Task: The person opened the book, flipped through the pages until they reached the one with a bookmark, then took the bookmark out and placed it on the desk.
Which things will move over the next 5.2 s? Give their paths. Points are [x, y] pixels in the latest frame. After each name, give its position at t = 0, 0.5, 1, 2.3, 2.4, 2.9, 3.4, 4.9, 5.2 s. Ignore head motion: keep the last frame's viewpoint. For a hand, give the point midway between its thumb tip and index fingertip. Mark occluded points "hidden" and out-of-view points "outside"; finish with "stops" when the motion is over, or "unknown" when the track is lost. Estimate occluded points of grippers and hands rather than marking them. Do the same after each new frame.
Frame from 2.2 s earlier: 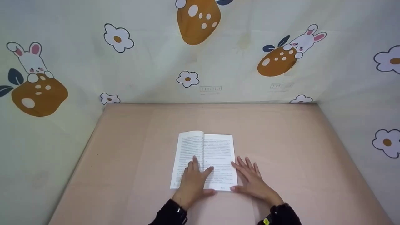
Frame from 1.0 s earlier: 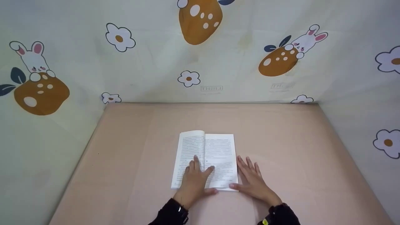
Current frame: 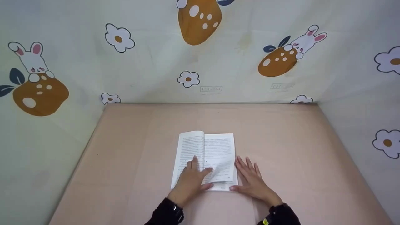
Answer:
left hand: [210, 179] [205, 172] [203, 171] [191, 173] [190, 174] [187, 170] [187, 173] [196, 172] [199, 169]

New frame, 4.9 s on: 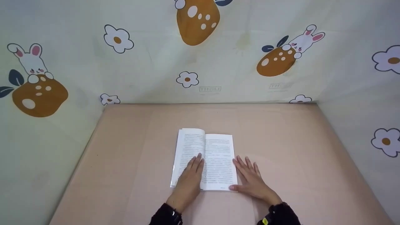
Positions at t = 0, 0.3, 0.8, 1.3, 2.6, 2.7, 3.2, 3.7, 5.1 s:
left hand: [195, 172] [198, 169] [208, 179] unknown

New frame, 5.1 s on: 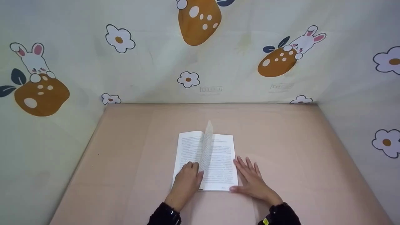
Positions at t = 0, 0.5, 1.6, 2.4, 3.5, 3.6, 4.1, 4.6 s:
left hand: [198, 170] [196, 172] [181, 170] [183, 169] [191, 169] [192, 171] [196, 174] [203, 174]

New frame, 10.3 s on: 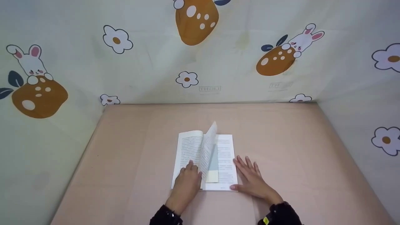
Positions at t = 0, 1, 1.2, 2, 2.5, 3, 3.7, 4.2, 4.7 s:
left hand: [196, 171] [185, 174] [186, 167] [187, 173] [187, 175] [183, 177] [186, 164] [194, 167] [203, 168]

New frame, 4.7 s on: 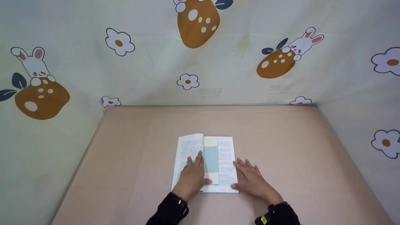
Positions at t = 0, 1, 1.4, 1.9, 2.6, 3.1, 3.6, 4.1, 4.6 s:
blue and cream bookmark: [211, 160] [211, 160] [217, 161] [236, 161] [256, 164] stops
right hand: [230, 175] [211, 173] [219, 175] [239, 176] [261, 179] [261, 179] [261, 179] [253, 170] [219, 173]

